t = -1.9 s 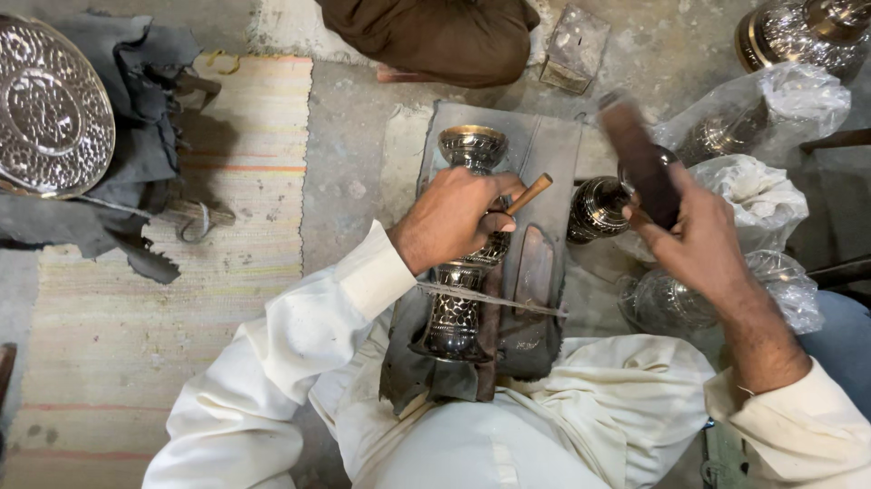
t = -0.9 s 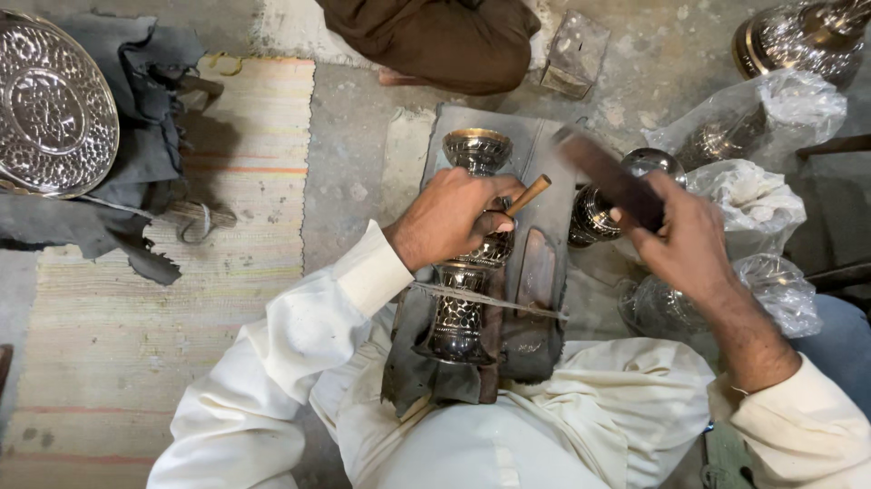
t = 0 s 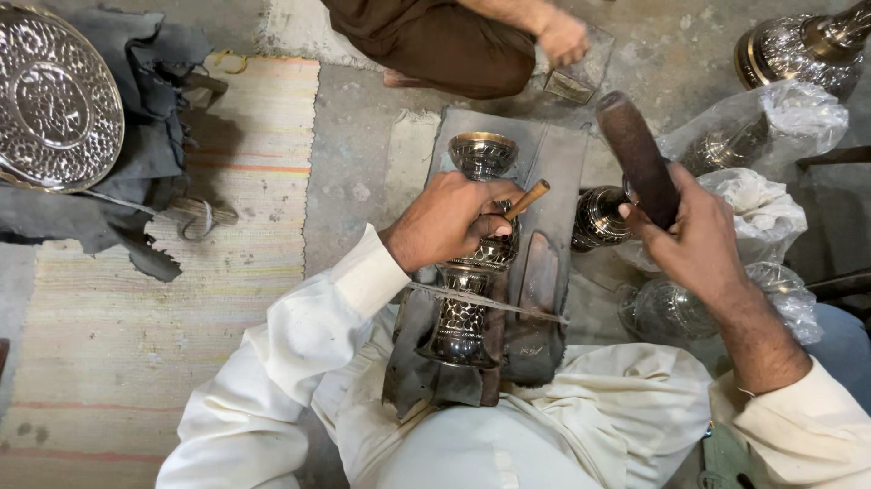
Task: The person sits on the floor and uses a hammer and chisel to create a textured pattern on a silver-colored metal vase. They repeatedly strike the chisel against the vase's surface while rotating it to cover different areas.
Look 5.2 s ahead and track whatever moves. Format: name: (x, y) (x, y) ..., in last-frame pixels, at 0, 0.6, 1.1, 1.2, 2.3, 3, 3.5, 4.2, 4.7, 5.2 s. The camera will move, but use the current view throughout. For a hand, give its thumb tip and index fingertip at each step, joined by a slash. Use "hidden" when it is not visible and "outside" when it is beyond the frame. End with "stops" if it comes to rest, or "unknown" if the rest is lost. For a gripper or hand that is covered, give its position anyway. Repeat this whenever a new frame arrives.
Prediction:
small wooden-handled chisel: (519, 206) (512, 207) (508, 206) (506, 206) (488, 206) (478, 207) (472, 207) (463, 208) (453, 209) (446, 209)
dark wooden mallet stick: (646, 174) (631, 185) (641, 165) (615, 195) (614, 182) (603, 163) (593, 161) (603, 169) (596, 157) (579, 137)
left hand: (507, 229)/(521, 200) (504, 229)/(514, 198) (503, 229)/(509, 196) (500, 228)/(507, 195) (484, 229)/(493, 194) (476, 228)/(485, 188) (466, 223)/(478, 185) (457, 229)/(466, 197) (448, 225)/(458, 197) (445, 224)/(455, 199)
right hand: (626, 221)/(642, 199) (627, 213)/(649, 185) (630, 212)/(634, 184) (631, 212)/(632, 184) (622, 202)/(628, 172) (616, 194)/(624, 163) (611, 195)/(610, 159) (603, 185)/(600, 145) (593, 180)/(580, 139) (585, 164)/(576, 121)

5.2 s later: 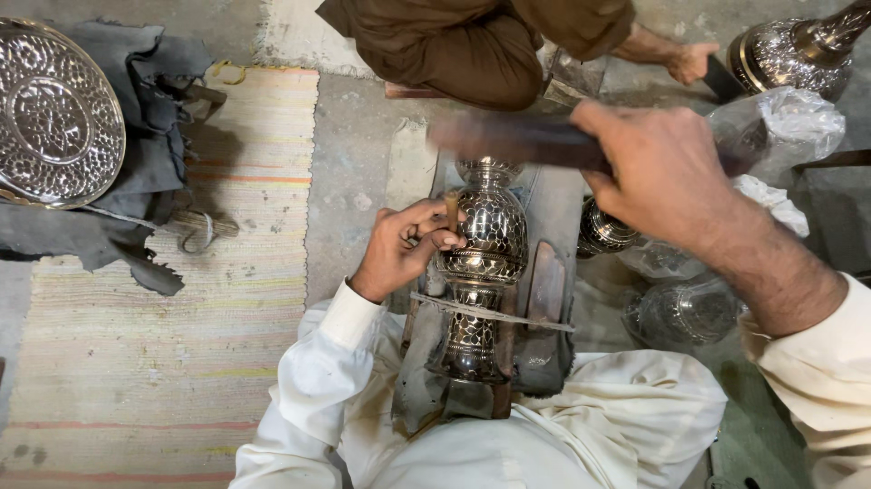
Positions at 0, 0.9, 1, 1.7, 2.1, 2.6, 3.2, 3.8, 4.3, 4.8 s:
small wooden-handled chisel: (452, 219) (427, 300) (431, 304) (471, 238) (528, 252) stops
dark wooden mallet stick: (585, 147) (506, 380) (515, 365) (583, 326) (572, 324) (597, 303) (619, 299) (628, 309) (613, 306) (641, 314)
left hand: (451, 234)/(461, 209) (437, 309)/(434, 294) (439, 311)/(435, 295) (472, 259)/(471, 225) (523, 264)/(534, 236) (517, 266)/(534, 241) (521, 269)/(544, 241) (514, 265)/(546, 237) (505, 265)/(529, 238) (505, 263)/(536, 235)
right hand: (591, 173)/(582, 131) (514, 395)/(519, 360) (514, 386)/(519, 356) (566, 330)/(551, 313) (550, 343)/(554, 320) (590, 323)/(619, 292) (606, 316)/(634, 295) (602, 317)/(628, 297) (595, 322)/(626, 295) (613, 314)/(646, 298)

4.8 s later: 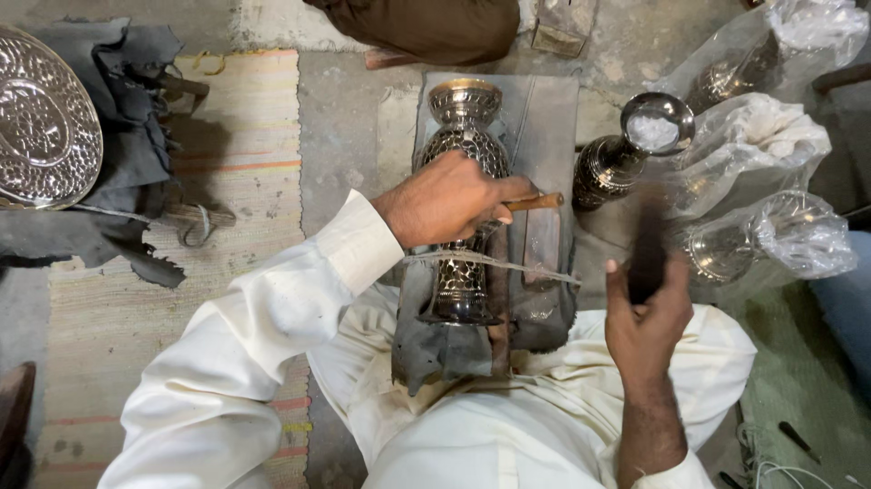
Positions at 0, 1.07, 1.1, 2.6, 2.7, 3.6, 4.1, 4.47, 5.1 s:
small wooden-handled chisel: (523, 205) (532, 180) (533, 185) (529, 207) (532, 206) (532, 165) (494, 192) (502, 201) (504, 198)
dark wooden mallet stick: (646, 258) (592, 268) (589, 269) (613, 259) (662, 266) (588, 265) (573, 256) (609, 230) (645, 209)
left hand: (497, 219)/(526, 185) (521, 204)/(530, 169) (523, 206)/(533, 170) (512, 226)/(534, 197) (511, 222)/(534, 196) (521, 193)/(535, 159) (489, 209)/(501, 174) (479, 209)/(501, 187) (476, 201)/(503, 180)
right hand: (616, 261)/(651, 241) (566, 288)/(580, 264) (562, 290)/(575, 264) (594, 276)/(622, 256) (607, 269)/(641, 255) (575, 295)/(594, 278) (553, 288)/(568, 270) (622, 246)/(636, 213) (635, 228)/(661, 194)

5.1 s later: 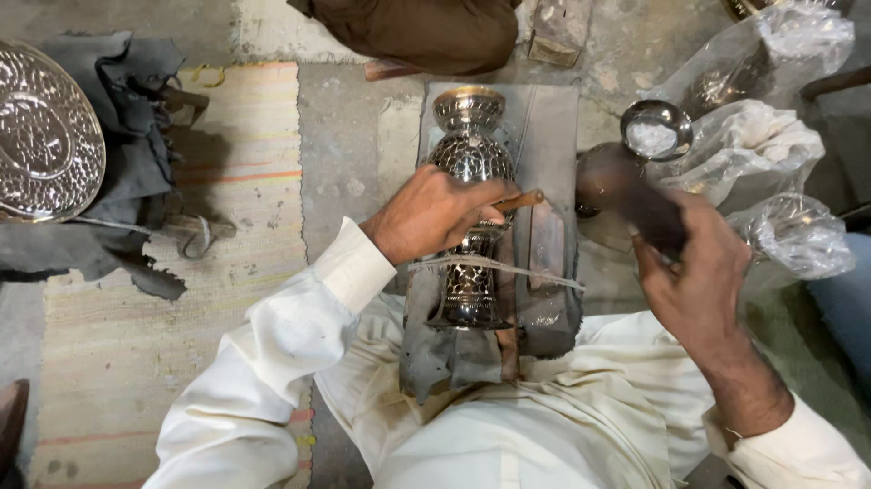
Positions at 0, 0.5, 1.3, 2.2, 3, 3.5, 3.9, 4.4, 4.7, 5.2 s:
small wooden-handled chisel: (509, 205) (512, 206) (476, 164) (509, 193) (513, 197) (515, 196) (515, 196) (516, 198) (510, 192) (464, 173)
dark wooden mallet stick: (649, 213) (689, 219) (594, 244) (618, 210) (669, 205) (693, 202) (713, 201) (682, 217) (631, 225) (571, 290)
left hand: (482, 208)/(509, 186) (497, 217)/(513, 190) (484, 187)/(483, 152) (505, 213)/(517, 176) (487, 207)/(520, 178) (502, 210)/(522, 187) (498, 208)/(524, 187) (499, 210)/(522, 187) (506, 200)/(523, 176) (464, 198)/(465, 166)
right hand: (640, 232)/(665, 199) (655, 227)/(692, 197) (574, 279)/(579, 258) (631, 238)/(639, 191) (640, 219)/(665, 198) (649, 216)/(680, 208) (651, 209)/(686, 191) (650, 219)/(676, 196) (637, 255)/(642, 211) (543, 301)/(550, 292)

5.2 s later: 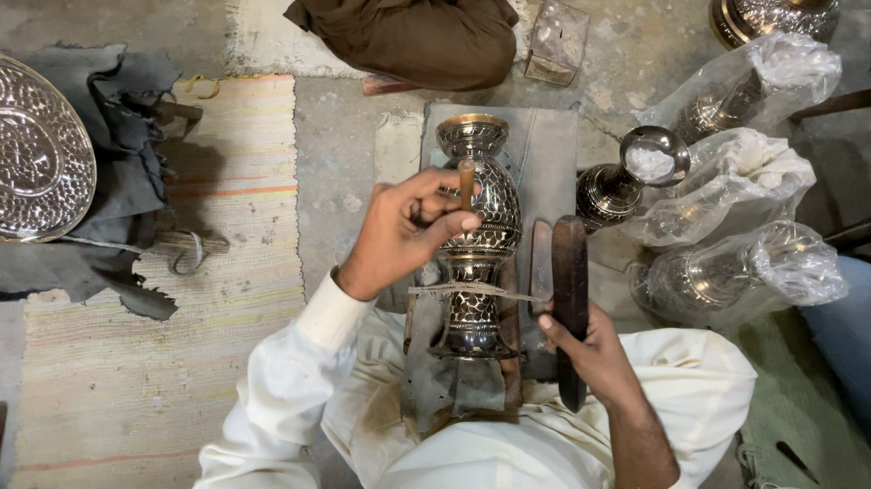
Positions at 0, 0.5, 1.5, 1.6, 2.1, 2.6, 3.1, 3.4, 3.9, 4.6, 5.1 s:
small wooden-handled chisel: (467, 197) (444, 286) (471, 216) (473, 211) (478, 209) (481, 214) (482, 212) (487, 219) (480, 226) (491, 225) (494, 228)
dark wooden mallet stick: (570, 310) (530, 335) (603, 203) (610, 169) (643, 136) (628, 116) (659, 132) (656, 143) (641, 155) (644, 149) (632, 164)
left hand: (467, 222)/(468, 190) (452, 296)/(451, 274) (489, 222)/(471, 195) (491, 220)/(471, 199) (493, 221)/(478, 198) (492, 221)/(480, 197) (493, 223)/(482, 193) (492, 229)/(483, 208) (487, 231)/(475, 207) (481, 237)/(490, 208) (474, 242)/(491, 209)
right hand: (543, 321)/(549, 311) (511, 357)/(521, 335) (604, 217)/(613, 183) (608, 170)/(619, 148) (633, 148)/(621, 121) (619, 143)/(628, 115) (641, 145)/(627, 119) (644, 164)/(631, 133) (630, 172)/(616, 142) (638, 164)/(639, 142) (645, 175)/(643, 145)

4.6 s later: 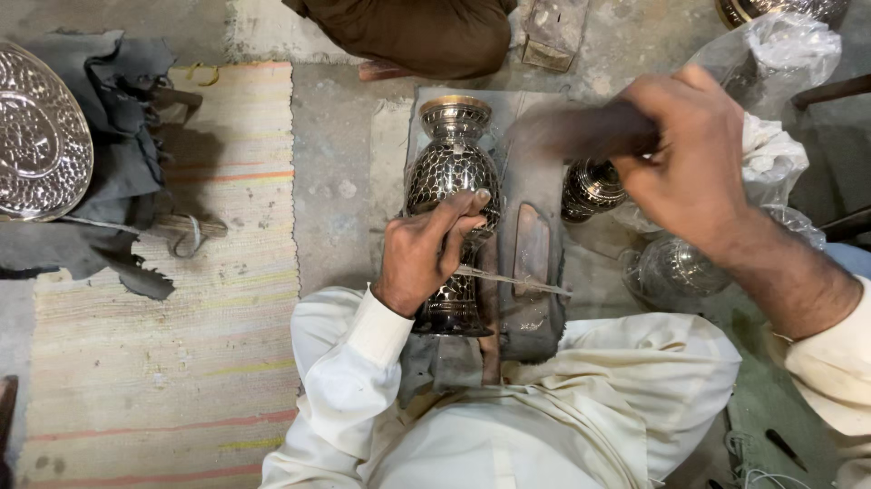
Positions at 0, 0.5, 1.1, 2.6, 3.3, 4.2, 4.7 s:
small wooden-handled chisel: (474, 208) (476, 210) (386, 186) (504, 218) stops
dark wooden mallet stick: (623, 130) (611, 145) (615, 186) (676, 258) (681, 263) (634, 272) (588, 265)
left hand: (464, 219)/(471, 190) (458, 224)/(472, 191) (399, 195)/(393, 177) (492, 234)/(508, 202) (480, 231)/(509, 202) stops
right hand: (618, 146)/(618, 123) (625, 157)/(621, 126) (628, 208)/(626, 174) (619, 266)/(656, 250) (628, 268)/(665, 249) (588, 285)/(624, 269) (585, 301)/(605, 266)

